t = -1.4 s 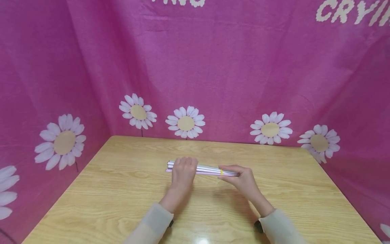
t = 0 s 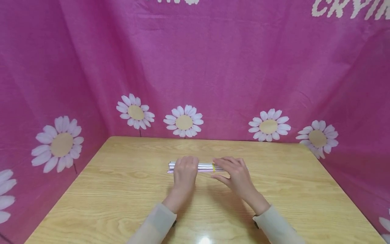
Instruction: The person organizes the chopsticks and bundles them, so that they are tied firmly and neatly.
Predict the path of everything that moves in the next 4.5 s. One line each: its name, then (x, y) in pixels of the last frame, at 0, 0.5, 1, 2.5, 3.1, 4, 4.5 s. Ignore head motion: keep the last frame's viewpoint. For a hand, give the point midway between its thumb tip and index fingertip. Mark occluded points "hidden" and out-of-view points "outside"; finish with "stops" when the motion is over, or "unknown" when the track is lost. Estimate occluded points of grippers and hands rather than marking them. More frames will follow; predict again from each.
bundle of chopsticks: (207, 167) (207, 168) (209, 167) (210, 169) (213, 174) (212, 185) (212, 190)
yellow rubber band: (214, 167) (213, 168) (210, 167) (211, 169) (213, 174) (212, 185) (212, 190)
left hand: (195, 163) (194, 162) (197, 162) (203, 165) (201, 172) (201, 184) (200, 188)
right hand: (216, 167) (220, 167) (211, 166) (226, 166) (229, 173) (228, 185) (229, 190)

